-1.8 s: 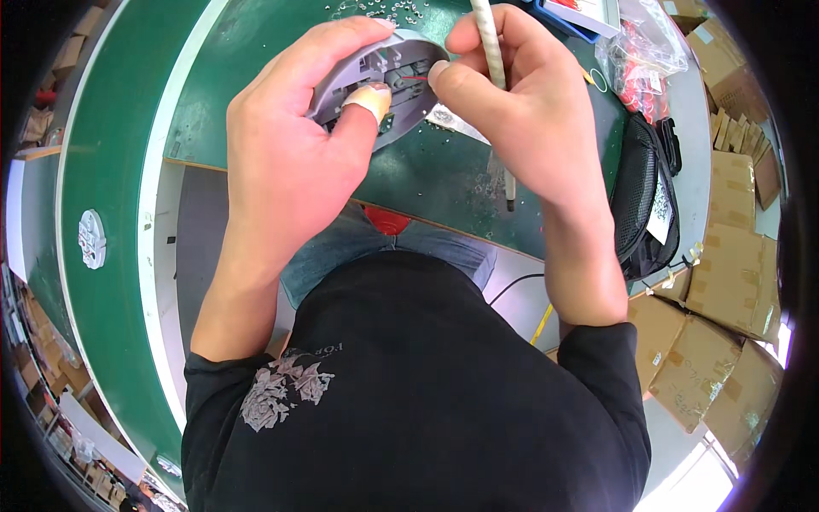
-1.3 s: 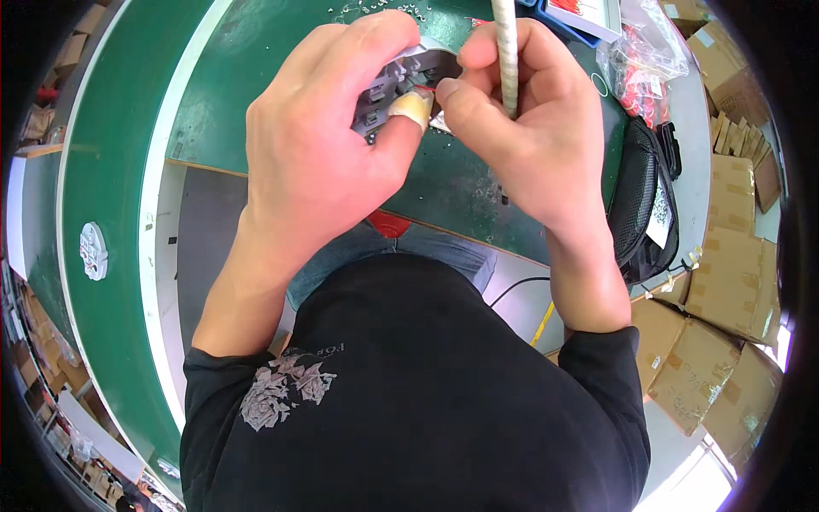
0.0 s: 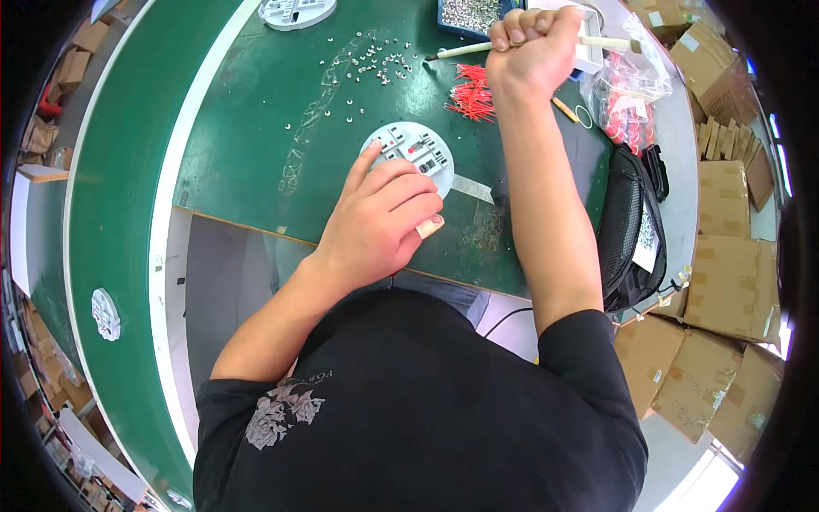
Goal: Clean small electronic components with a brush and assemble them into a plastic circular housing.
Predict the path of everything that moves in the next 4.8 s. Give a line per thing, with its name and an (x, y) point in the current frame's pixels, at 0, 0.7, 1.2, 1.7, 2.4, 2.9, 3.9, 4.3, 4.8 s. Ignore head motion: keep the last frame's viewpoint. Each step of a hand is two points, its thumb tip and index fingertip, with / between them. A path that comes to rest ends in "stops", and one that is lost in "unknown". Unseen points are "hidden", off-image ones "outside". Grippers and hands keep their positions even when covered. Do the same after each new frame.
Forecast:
white tape-wrapped stick tool: (537, 42) (589, 123) (600, 133) (615, 138) (528, 81) (455, 60) (547, 67) (532, 87) (531, 84)
round grey plastic housing: (407, 164) (418, 162) (418, 162) (421, 150) (422, 137) (410, 132) (455, 89) (459, 85) (456, 77)
short red wire: (415, 147) hidden hidden hidden hidden hidden (466, 57) (471, 71) (472, 55)
left hand: (426, 217)/(434, 206) (412, 121)/(416, 98) (433, 126)/(437, 101) (436, 187)/(439, 113) (435, 179)/(439, 104) (432, 172)/(424, 99) (393, 48)/(451, 52) (431, 65)/(453, 47) (438, 52)/(445, 39)
right hand: (574, 6)/(550, 26) (695, 112)/(661, 158) (700, 128)/(667, 170) (696, 128)/(670, 130) (615, 57)/(552, 58) (532, 31)/(469, 64) (545, 55)/(520, 69) (487, 56)/(483, 62) (481, 52)/(481, 50)

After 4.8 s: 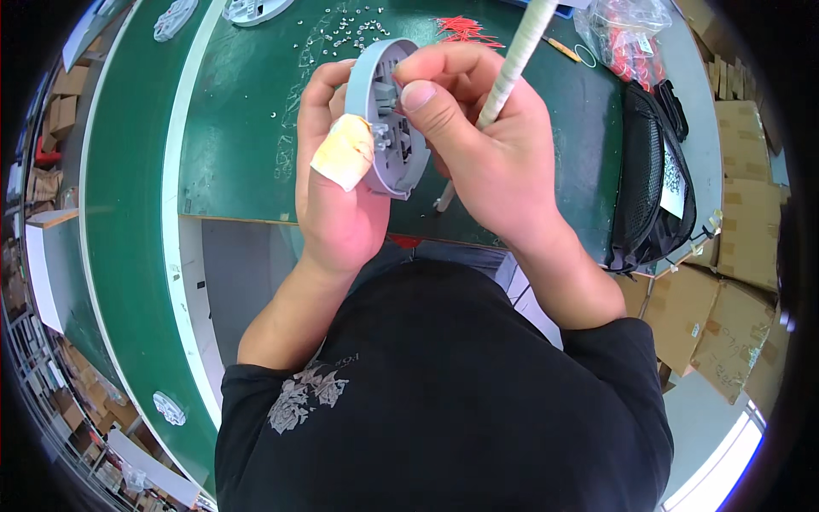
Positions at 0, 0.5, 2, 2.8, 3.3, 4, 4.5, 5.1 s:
white tape-wrapped stick tool: (494, 105) (473, 109) (487, 125) (470, 56) (502, 63) (487, 89) (495, 80) (500, 118)
round grey plastic housing: (388, 119) (379, 105) (373, 168) hidden hidden (137, 278) stops
round grey plastic housing: (175, 18) (175, 18) (175, 18) (175, 18) (123, 129) (351, 468) (363, 182) (401, 138)
short red wire: (397, 87) (391, 107) hidden hidden hidden hidden hidden hidden
short red wire: hidden hidden hidden hidden hidden hidden (448, 82) (426, 101)
left hand: (345, 118)/(356, 57) (339, 116)/(335, 52) (311, 147)/(330, 89) (129, 148)/(106, 138) (146, 96)/(129, 87) (163, 162)/(174, 108) (330, 152)/(294, 81) (394, 136)/(386, 74)
right hand: (408, 81)/(407, 71) (416, 98)/(396, 86) (415, 135)/(413, 113) (441, 61)/(447, 53) (458, 63)/(460, 55) (463, 87)/(470, 80) (465, 82)/(473, 73) (444, 114)/(444, 106)

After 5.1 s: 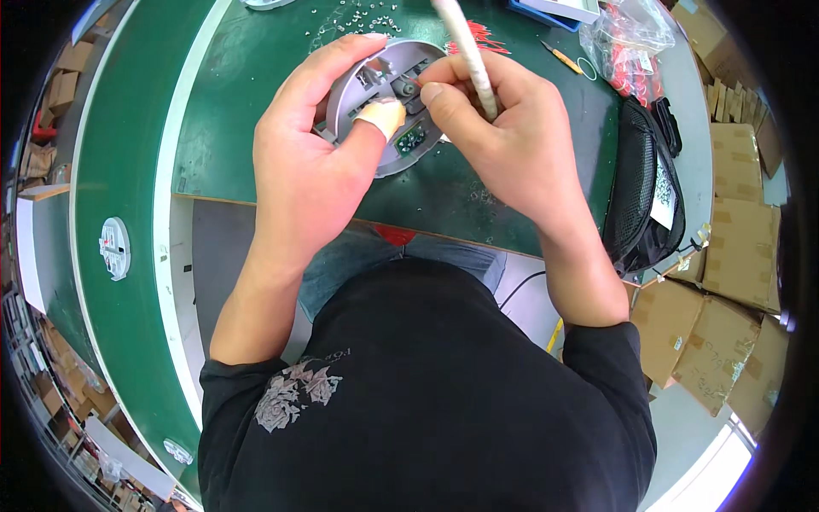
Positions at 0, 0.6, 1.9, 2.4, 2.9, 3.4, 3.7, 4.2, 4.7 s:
white tape-wrapped stick tool: (486, 102) (475, 58) (613, 44) (550, 0) (578, 11) (597, 23) (606, 28) (605, 27) (615, 33)
round grey plastic housing: (388, 108) (376, 82) (398, 30) (444, 91) (462, 65) stops
short red wire: (416, 84) (404, 71) hidden (448, 77) (464, 44) stops
left hand: (381, 112)/(381, 52) (382, 90)/(394, 38) (398, 67)/(393, 28) (465, 147)/(478, 133) (432, 34)/(433, 7) (451, 21)/(445, 5) (452, 15)/outside (465, 19)/(463, 3) (427, 0)/outside
right hand: (432, 94)/(433, 90) (427, 52)/(441, 51) (583, 15)/(566, 24) outside outside/(622, 14) (673, 14)/(655, 43) (686, 27)/(665, 54) (683, 22)/(659, 49) (672, 17)/(646, 39)

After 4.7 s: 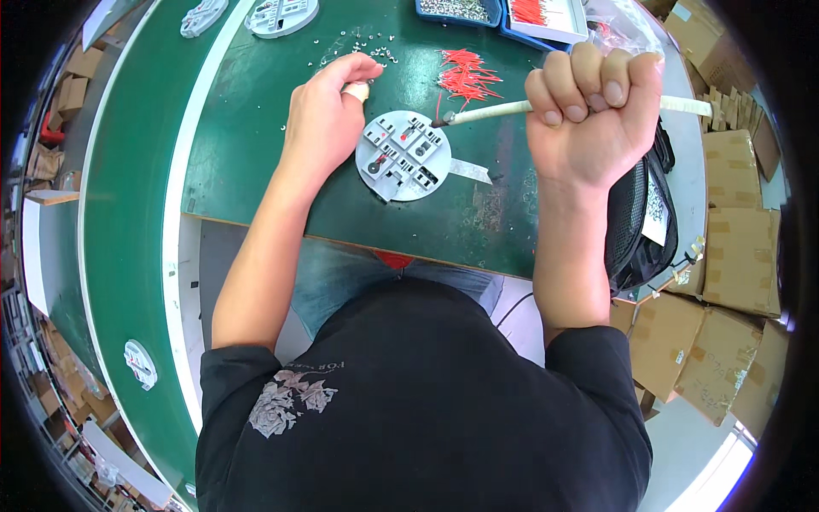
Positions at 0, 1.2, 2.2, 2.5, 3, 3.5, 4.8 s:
white tape-wrapped stick tool: (576, 102) (331, 102) (445, 86) (411, 111) (391, 121) (374, 126) (379, 125)
round grey plastic housing: (403, 156) (343, 167) (321, 115) (328, 129) (313, 138) (292, 128) (313, 134)
short red wire: (406, 134) hidden (332, 81) (337, 99) (335, 111) hidden hidden
left hand: (358, 83)/(367, 65) (360, 211)/(334, 125) (268, 118)/(307, 74) (284, 144)/(317, 76) (282, 150)/(303, 79) (260, 141)/(281, 78) (282, 139)/(300, 69)
right hand: (657, 58)/(619, 102) (390, 7)/(336, 84) (400, 62)/(405, 88) (347, 97)/(350, 110) (337, 93)/(342, 80) (330, 119)/(319, 105) (330, 125)/(336, 108)

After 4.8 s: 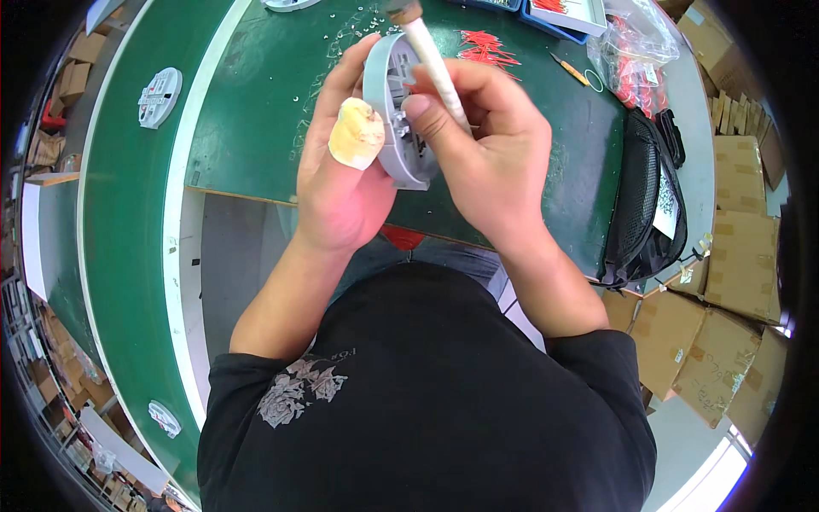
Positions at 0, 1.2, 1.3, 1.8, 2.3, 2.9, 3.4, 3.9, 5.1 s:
white tape-wrapped stick tool: (458, 113) (475, 168) (475, 168) (486, 174) (514, 80) (507, 91) (497, 107) (490, 122) (478, 181)
round grey plastic housing: (402, 111) (367, 138) (368, 137) (356, 151) (117, 229) (137, 311) stops
round grey plastic housing: (159, 97) (159, 97) (159, 97) (159, 97) (159, 97) (107, 180) (379, 116) (390, 121) (403, 157)
left hand: (364, 112)/(370, 39) (334, 130)/(333, 77) (335, 131)/(333, 77) (322, 151)/(347, 125) (104, 217)/(98, 207) (110, 173)/(100, 158) (363, 120)/(352, 46) (378, 126)/(371, 51) (397, 134)/(383, 83)
right hand: (405, 104)/(413, 88) (444, 167)/(433, 145) (443, 168)/(433, 145) (460, 172)/(456, 150) (471, 88)/(468, 78) (474, 79)/(475, 75) (442, 110)/(450, 91) (434, 115)/(452, 103) (457, 169)/(435, 144)

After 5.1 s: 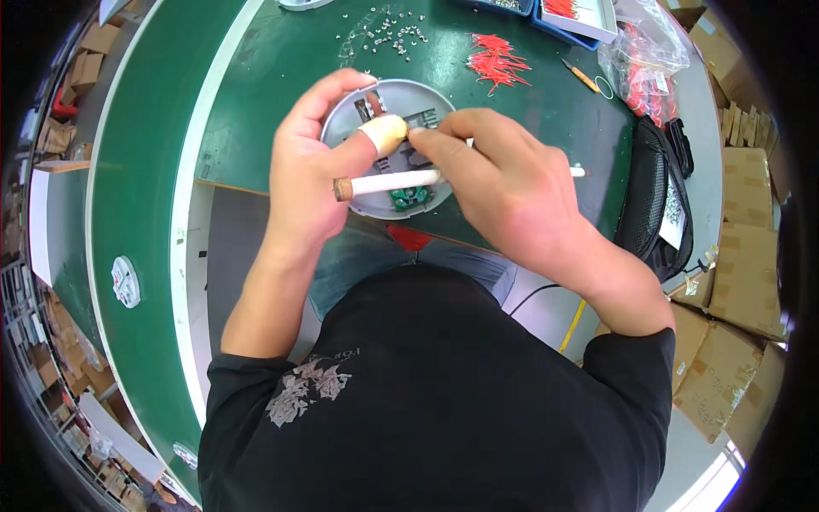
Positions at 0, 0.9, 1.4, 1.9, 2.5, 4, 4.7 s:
white tape-wrapped stick tool: (467, 173) (533, 30) (555, 61) (565, 59) (585, 81) (539, 62) (485, 81)
round grey plastic housing: (390, 148) (439, 122) (439, 122) (439, 122) (439, 133) (423, 100) (410, 88)
short red wire: hidden (438, 105) (438, 105) hidden hidden (428, 61) (427, 36)
left hand: (387, 127)/(375, 80) (436, 142)/(439, 113) (400, 93)/(396, 65) (449, 140)/(442, 70) (460, 181)/(460, 96) (369, 108)/(392, 46) (393, 120)/(381, 38)
right hand: (447, 162)/(423, 135) outside/(552, 9) (640, 12)/(617, 35) outside/(591, 21) (684, 59)/(627, 48) (482, 50)/(470, 76) (427, 56)/(436, 53)

